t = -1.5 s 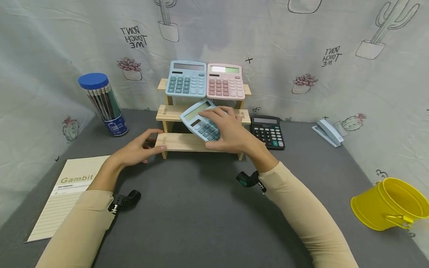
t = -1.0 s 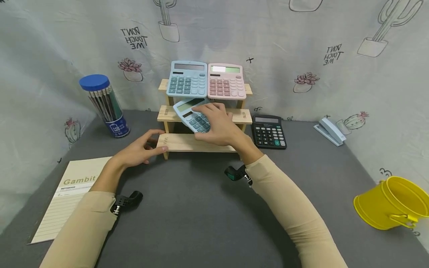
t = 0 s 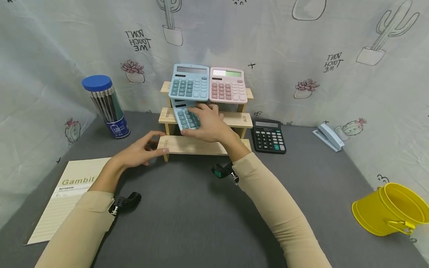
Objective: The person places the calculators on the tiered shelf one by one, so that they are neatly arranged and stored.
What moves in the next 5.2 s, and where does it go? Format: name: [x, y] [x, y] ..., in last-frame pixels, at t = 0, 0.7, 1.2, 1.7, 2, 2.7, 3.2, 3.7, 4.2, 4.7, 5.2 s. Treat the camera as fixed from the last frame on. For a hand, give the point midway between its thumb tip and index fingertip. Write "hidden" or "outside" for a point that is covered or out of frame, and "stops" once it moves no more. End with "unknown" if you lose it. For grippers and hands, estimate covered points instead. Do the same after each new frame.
right hand: [181, 118] [177, 116] [179, 117] [179, 118] [184, 125] [213, 139] [232, 143] [244, 145] [254, 136] [256, 130] [255, 128]

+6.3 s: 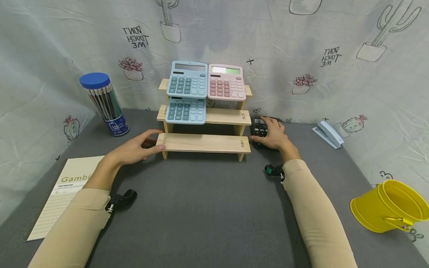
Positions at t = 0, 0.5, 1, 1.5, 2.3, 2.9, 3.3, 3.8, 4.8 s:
black calculator: [266, 131] [266, 131] [270, 131] [276, 130] [277, 133] [261, 133] [253, 132] [241, 130] [230, 121]
right hand: [255, 126] [254, 129] [259, 128] [265, 128] [266, 132] [251, 135] [242, 134] [230, 133] [217, 122]

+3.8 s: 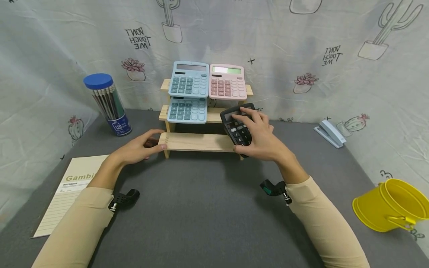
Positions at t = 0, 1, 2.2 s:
black calculator: [242, 129] [230, 120] [227, 116]
right hand: [231, 132] [218, 122] [215, 122]

